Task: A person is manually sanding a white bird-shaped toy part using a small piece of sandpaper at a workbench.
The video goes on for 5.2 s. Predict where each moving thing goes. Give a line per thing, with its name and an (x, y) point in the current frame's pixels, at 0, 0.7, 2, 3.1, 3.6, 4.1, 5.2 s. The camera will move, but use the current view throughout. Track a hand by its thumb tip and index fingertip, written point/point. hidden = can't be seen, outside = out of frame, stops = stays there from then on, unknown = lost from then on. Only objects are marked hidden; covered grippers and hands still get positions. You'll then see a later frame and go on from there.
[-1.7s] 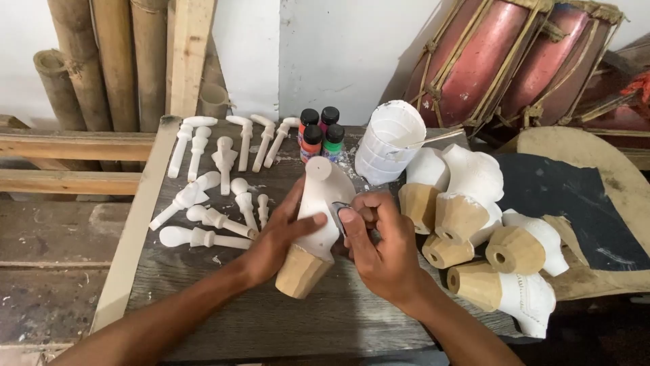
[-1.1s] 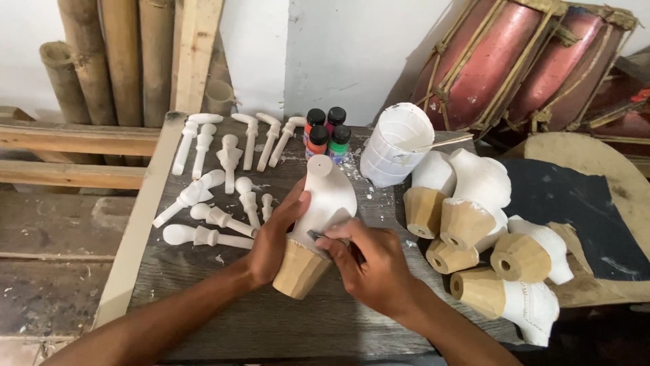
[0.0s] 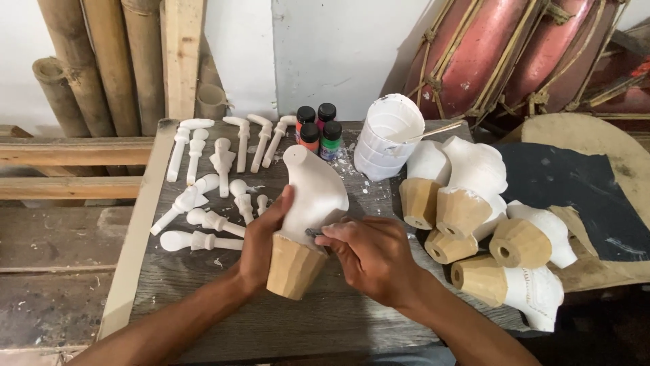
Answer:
left hand: (286, 189)/(320, 193) (289, 199)/(319, 178) (273, 193)/(295, 154) (279, 194)/(305, 164) (284, 193)/(303, 165) (280, 193)/(299, 162) (282, 195)/(290, 167)
right hand: (323, 238)/(326, 231) (309, 249)/(317, 244) (327, 235)/(327, 228) (334, 231)/(323, 231) (326, 235)/(317, 234) (321, 239)/(314, 239) (330, 236)/(318, 229)

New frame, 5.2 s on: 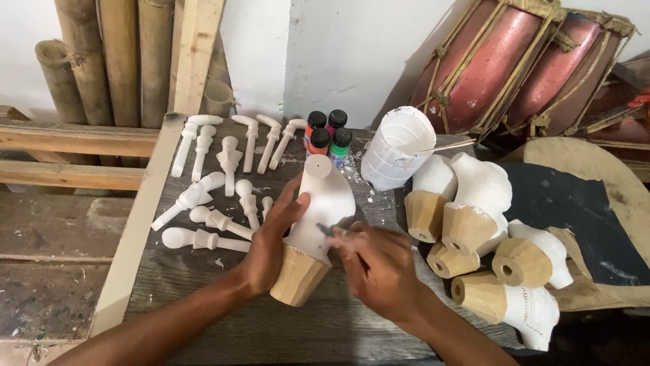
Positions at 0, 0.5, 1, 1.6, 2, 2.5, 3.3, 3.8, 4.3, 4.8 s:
small gray piece of sandpaper: (326, 231) (327, 228) (316, 243) (316, 244) (327, 231) (322, 240) (329, 232) (315, 248) (359, 230) (362, 237)
left hand: (301, 200)/(303, 171) (304, 200)/(317, 171) (305, 201)/(313, 172) (303, 201)/(307, 172) (304, 200)/(318, 171) (303, 202)/(317, 170) (304, 206)/(317, 175) (306, 204)/(318, 169) (301, 202)/(316, 169) (304, 203)/(313, 165)
right hand: (344, 244)/(331, 236) (347, 232)/(337, 236) (337, 247)/(329, 247) (339, 249)/(331, 253) (346, 243)/(334, 237) (338, 242)/(331, 251) (353, 243)/(341, 243) (332, 250)/(330, 260) (368, 242)/(375, 224) (367, 246)/(362, 232)

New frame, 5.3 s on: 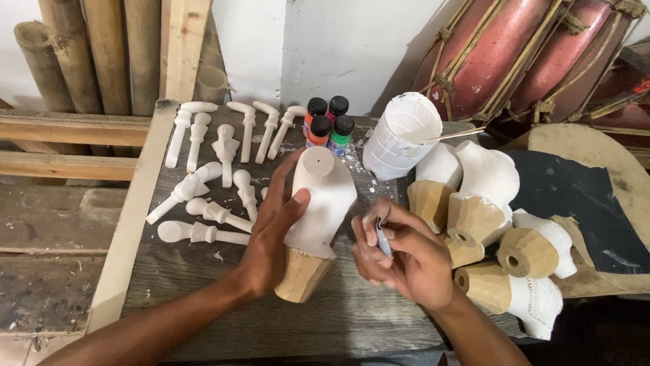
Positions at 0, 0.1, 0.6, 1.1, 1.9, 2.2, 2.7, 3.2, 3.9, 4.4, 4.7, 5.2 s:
small gray piece of sandpaper: (383, 238) (385, 234) (386, 238) (373, 234) (338, 240) (339, 233) (341, 227) (331, 240) (341, 227) (331, 235) (331, 234) (324, 237)
left hand: (303, 195)/(308, 152) (302, 195)/(307, 152) (301, 193)/(307, 150) (300, 194)/(308, 150) (294, 193)/(311, 160) (290, 193)/(309, 159) (294, 196)/(309, 164) (292, 200)/(312, 164) (299, 199)/(320, 166) (297, 198)/(317, 168) (293, 196)/(320, 170) (294, 191)/(329, 180)
right hand: (381, 236)/(372, 242) (385, 232)/(375, 245) (394, 230)/(369, 246) (379, 215)/(353, 245) (336, 243)/(334, 235) (333, 240)/(343, 234) (341, 234)/(346, 228) (342, 247)/(343, 243) (347, 236)/(353, 233) (346, 237)/(338, 242) (347, 237)/(338, 241) (337, 246)/(330, 246)

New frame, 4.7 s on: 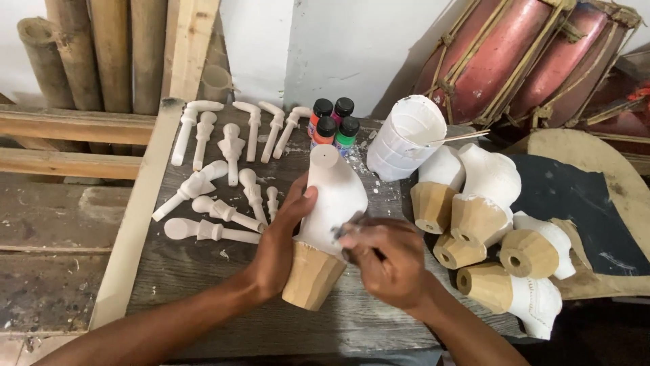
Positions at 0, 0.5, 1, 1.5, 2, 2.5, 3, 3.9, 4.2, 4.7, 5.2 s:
small gray piece of sandpaper: (339, 233) (332, 235) (340, 232) (341, 228) (338, 232) (334, 232) (339, 219) (333, 229) (337, 225) (338, 224) (328, 237)
left hand: (305, 194)/(328, 170) (306, 189)/(337, 180) (307, 192)/(333, 174) (304, 191)/(329, 166) (305, 188)/(335, 175) (303, 188)/(332, 174) (308, 187)/(331, 172) (302, 185)/(307, 170) (303, 184)/(313, 169) (302, 185)/(333, 173) (310, 189)/(332, 168)
right hand: (355, 236)/(346, 239) (344, 245)/(338, 245) (352, 238)/(348, 236) (355, 240)/(352, 230) (354, 240)/(348, 232) (351, 244)/(342, 245) (352, 231)/(345, 225) (348, 236)/(341, 241) (354, 230)/(347, 233) (356, 230)/(348, 232) (344, 244)/(338, 237)

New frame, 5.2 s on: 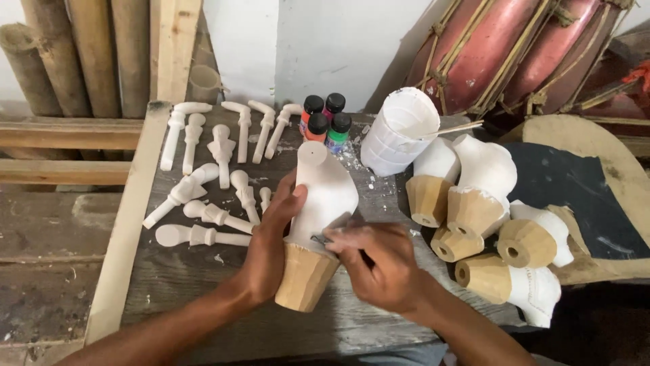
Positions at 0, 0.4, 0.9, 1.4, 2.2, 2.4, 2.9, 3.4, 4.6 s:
white painted wooden puppet torso: (317, 225) (317, 222) (315, 223) (317, 226) (320, 226) (322, 231) (320, 231) (316, 228) (325, 235)
small gray piece of sandpaper: (320, 239) (324, 224) (323, 233) (325, 238) (336, 217) (342, 221) (322, 243) (337, 212) (340, 222)
left hand: (298, 192)/(322, 167) (296, 192)/(300, 169) (297, 192)/(313, 163) (300, 196)/(314, 162) (304, 203)/(307, 158) (314, 206)/(318, 159) (314, 203)/(311, 158) (307, 194)/(305, 153) (316, 201)/(313, 164)
right hand: (336, 245)/(330, 239) (345, 229)/(334, 227) (338, 244)/(335, 237) (344, 244)/(337, 239) (350, 226)/(348, 223) (349, 232)/(347, 229) (337, 251)/(334, 251) (351, 221)/(347, 224) (345, 233)/(341, 232)

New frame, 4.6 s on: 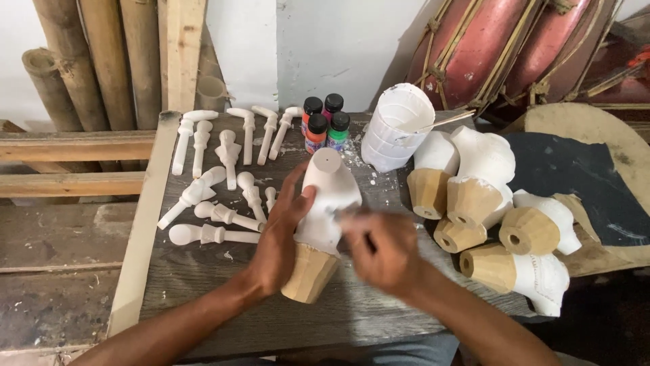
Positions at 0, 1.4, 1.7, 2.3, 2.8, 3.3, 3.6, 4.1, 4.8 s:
white painted wooden puppet torso: (321, 224) (326, 223) (324, 225) (335, 211) (334, 216) (332, 211) (332, 207) (326, 205) (329, 217)
small gray piece of sandpaper: (338, 215) (361, 199) (359, 201) (382, 182) (359, 209) (344, 218) (352, 206) (330, 225) (338, 222)
left hand: (307, 189)/(310, 159) (342, 205)/(338, 167) (313, 199)/(339, 175) (323, 200)/(340, 173) (318, 194)/(309, 162) (327, 193)/(315, 148) (330, 201)/(296, 141) (307, 187)/(284, 143) (306, 189)/(291, 156)
right hand: (343, 224)/(340, 224) (374, 201)/(370, 204) (368, 206)/(371, 213) (382, 189)/(389, 199) (376, 214)/(364, 213) (356, 224)/(345, 226) (365, 209)/(364, 216) (341, 236)/(340, 237) (354, 230)/(345, 232)

